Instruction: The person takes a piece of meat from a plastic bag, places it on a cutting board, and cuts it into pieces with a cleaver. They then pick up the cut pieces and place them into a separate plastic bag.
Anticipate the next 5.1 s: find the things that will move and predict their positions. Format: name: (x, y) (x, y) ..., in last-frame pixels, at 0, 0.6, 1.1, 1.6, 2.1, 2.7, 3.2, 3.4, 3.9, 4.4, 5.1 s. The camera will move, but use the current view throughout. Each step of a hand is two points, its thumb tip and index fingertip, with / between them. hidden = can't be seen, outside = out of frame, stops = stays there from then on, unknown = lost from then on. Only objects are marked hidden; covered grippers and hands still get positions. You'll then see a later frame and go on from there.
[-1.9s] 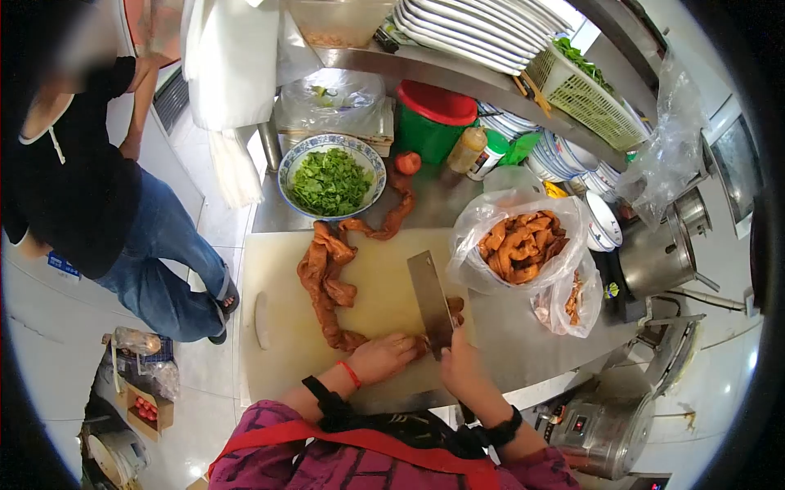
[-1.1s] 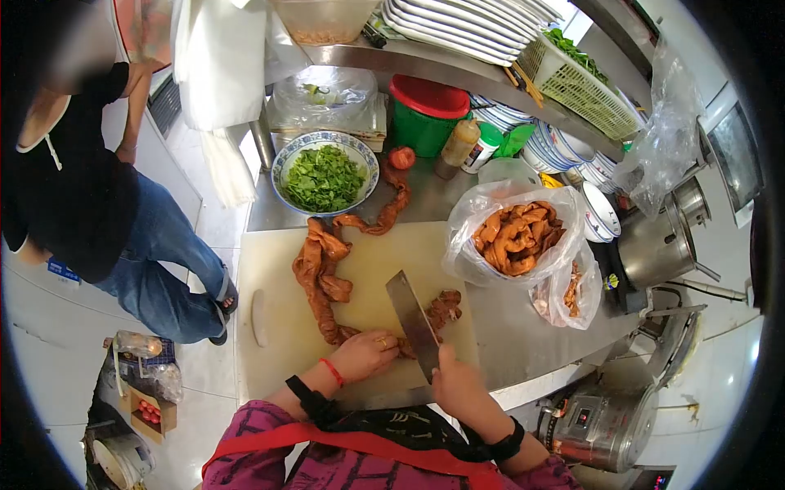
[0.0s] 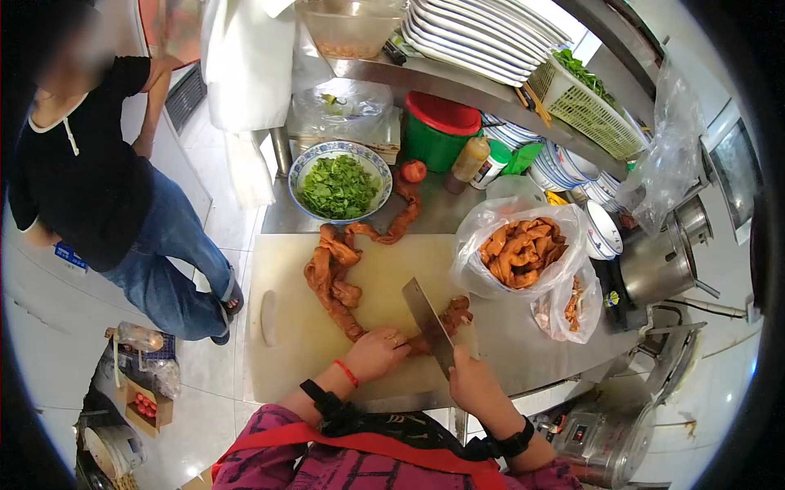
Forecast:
steel cleaver: (429, 323) (432, 286) (407, 300) (436, 326) (419, 314) (419, 336) (444, 329) (434, 339) (421, 307) (418, 339) (433, 299)
left hand: (399, 358)/(404, 349) (402, 358)/(406, 351) (404, 358)/(406, 351) (405, 366)/(411, 353) (402, 371)/(409, 360) (406, 367)/(407, 361) (385, 369)/(396, 360) (397, 374)/(405, 366) (397, 377)/(406, 367) (397, 374)/(409, 362) (407, 367)/(416, 355)
right hand: (453, 371)/(460, 355) (444, 328)/(450, 320) (427, 346)/(432, 334) (458, 378)/(465, 368) (433, 360)/(439, 349) (443, 380)/(447, 367) (463, 376)/(472, 360) (453, 386)/(462, 373) (438, 351)/(442, 340) (447, 384)/(449, 373) (442, 344)/(449, 333)

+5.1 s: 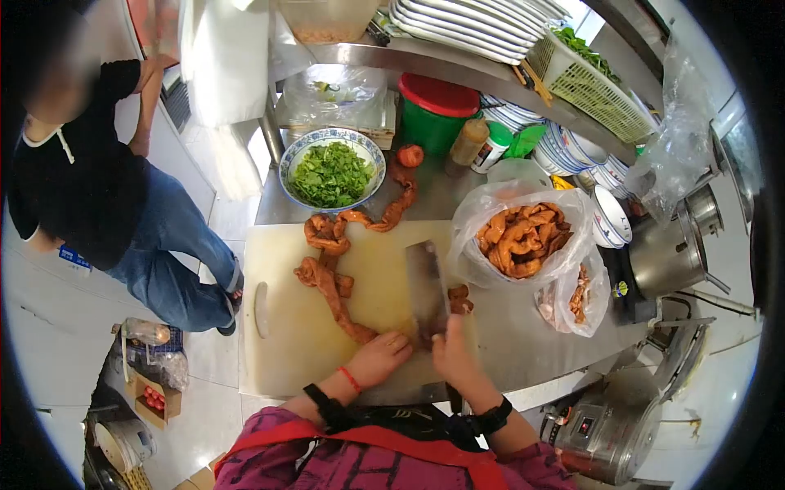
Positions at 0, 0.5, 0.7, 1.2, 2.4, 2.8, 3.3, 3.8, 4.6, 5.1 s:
steel cleaver: (427, 289) (436, 316) (427, 324) (418, 298) (449, 326) (445, 320) (423, 319) (434, 293) (471, 326) (442, 325)
left hand: (401, 359)/(411, 347) (395, 352)/(402, 344) (392, 352)/(400, 344) (400, 349)/(407, 338) (395, 336)/(401, 319) (409, 357)/(412, 346) (405, 360)/(409, 350) stops
right hand: (436, 337)/(444, 325) (457, 366)/(465, 352) (453, 368)/(459, 353) (442, 345)/(449, 331) (459, 367)/(472, 350) (459, 370)/(471, 342) (443, 367)/(447, 352) (448, 345)/(462, 320) (482, 374)/(493, 356) (464, 375)/(472, 358)

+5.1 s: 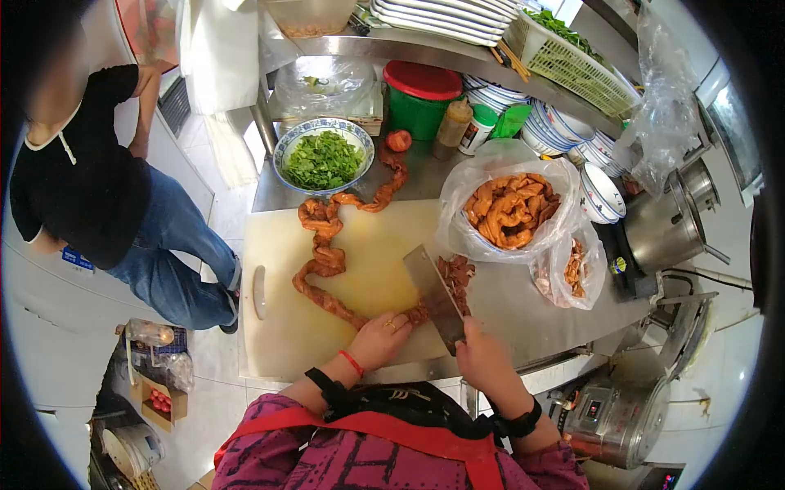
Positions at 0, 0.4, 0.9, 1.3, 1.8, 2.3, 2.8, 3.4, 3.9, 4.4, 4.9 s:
steel cleaver: (434, 295) (422, 304) (413, 295) (396, 271) (398, 303) (394, 307) (428, 264) (393, 300) (389, 311) (407, 286) (382, 277)
left hand: (401, 340)/(409, 326) (400, 341)/(409, 326) (400, 339)/(410, 326) (398, 337)/(404, 328) (381, 341)/(391, 331) (383, 341)/(391, 331) (356, 335)/(368, 324) (379, 342)/(386, 333) (378, 342)/(381, 336) (384, 329)/(388, 320) (375, 334)/(382, 323)
right hand: (460, 345)/(467, 327) (452, 347)/(453, 335) (443, 344)/(447, 328) (424, 322)/(426, 307) (428, 345)/(428, 332) (427, 355)/(428, 339) (438, 314)/(451, 293) (425, 343)/(424, 333) (424, 355)/(424, 343) (436, 338)/(441, 319) (406, 327)/(408, 312)

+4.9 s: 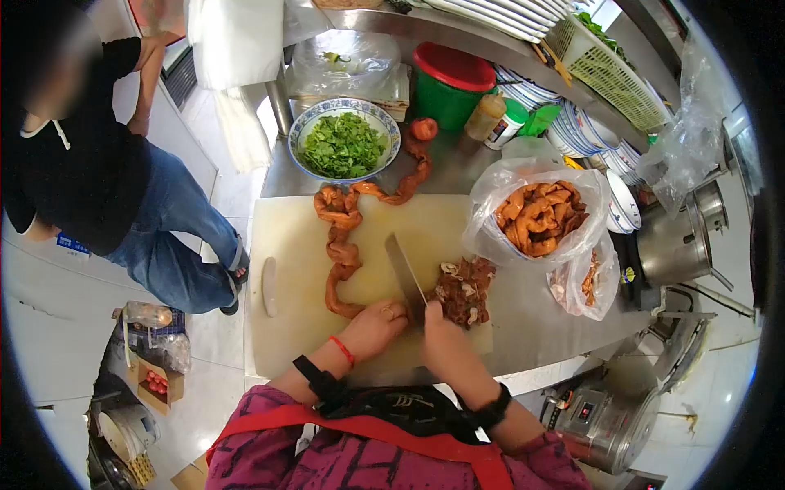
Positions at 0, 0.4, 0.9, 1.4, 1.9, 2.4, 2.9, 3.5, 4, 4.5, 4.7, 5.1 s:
steel cleaver: (406, 279) (423, 286) (420, 250) (424, 296) (408, 248) (420, 282) (416, 300) (428, 269) (407, 296) (452, 285) (506, 333) (466, 337)
left hand: (393, 337)/(401, 325) (396, 337)/(404, 326) (405, 334)/(412, 325) (385, 335)/(397, 325) (389, 334)/(397, 325) (395, 335)/(400, 328) (396, 332)/(404, 322) (377, 333)/(391, 320) (382, 335)/(393, 322) (388, 333)/(390, 306) (447, 339)/(449, 288) (479, 332)/(474, 283)
right hand: (428, 334)/(432, 318) (452, 341)/(456, 323) (429, 305)/(440, 291) (447, 349)/(453, 335) (425, 301)/(432, 283) (446, 337)/(449, 326) (449, 353)/(448, 339) (447, 324)/(457, 309) (430, 347)/(436, 334) (457, 333)/(473, 315) (497, 375)/(505, 360) (465, 364)/(468, 347)

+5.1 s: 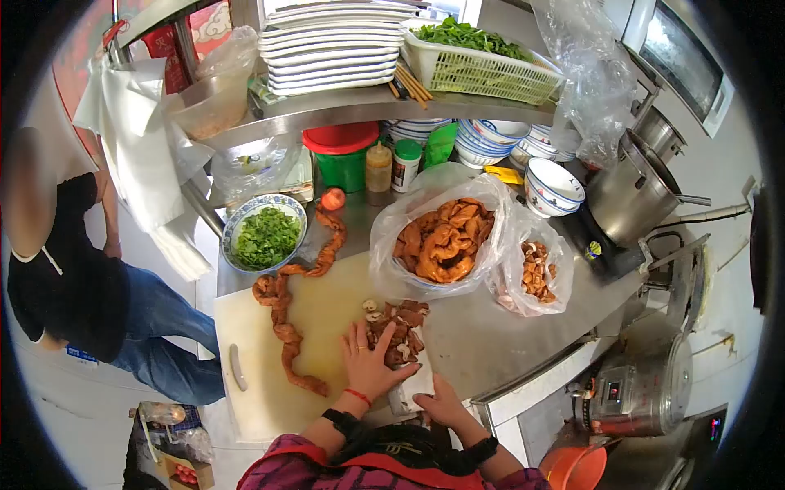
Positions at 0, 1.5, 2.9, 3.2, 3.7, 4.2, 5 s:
steel cleaver: (412, 374) (616, 284) (518, 327) (479, 338) (441, 341) (386, 339) (578, 257)
pile of chopped meat pieces: (399, 333) (540, 261) (533, 268) stops
small handful of chopped meat pieces: hidden hidden (385, 313) (360, 317) (391, 334) (370, 333) (566, 254)
left hand: (415, 367)/(392, 325) (549, 265)/(549, 249) (447, 331)/(443, 307) (411, 321)/(407, 312) (399, 350)/(387, 319) (399, 347)/(366, 314) (572, 260)/(565, 236)
right hand: (417, 398)/(419, 381) (615, 312)/(618, 302) (535, 360)/(531, 345) (500, 371)/(496, 355) (461, 367)/(456, 352) (408, 368)/(402, 347) (574, 304)/(581, 289)

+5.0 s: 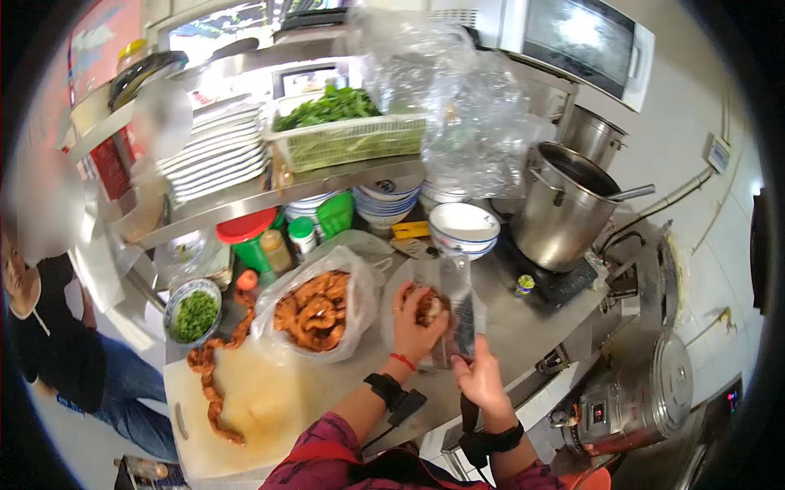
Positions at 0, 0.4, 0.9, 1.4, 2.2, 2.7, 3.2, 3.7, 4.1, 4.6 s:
steel cleaver: (456, 309) (502, 341) (324, 409) (272, 381) (297, 377) (183, 398) (182, 402) (188, 401) (174, 385) (245, 362)
long strip of braised meat: (205, 367) (205, 367) (206, 371) (232, 372) (227, 419) (226, 428) (235, 422) (239, 417) (245, 418) (235, 389)
left hand: (441, 315)/(426, 292) (399, 335)/(400, 325) (219, 417)/(208, 409) (265, 420)/(265, 418) (200, 414)/(204, 408) (201, 431)/(199, 432) (212, 432)/(209, 435) (208, 422)/(207, 420) (211, 428)/(209, 425) (208, 398)/(205, 392)
right hand: (458, 359)/(465, 341) (508, 381)/(512, 371) (365, 429)/(365, 417) (294, 408)/(300, 401) (328, 407)/(327, 396) (218, 402)/(213, 396) (200, 403)/(198, 396) (209, 402)/(206, 396) (197, 398)/(194, 388) (266, 393)/(268, 371)

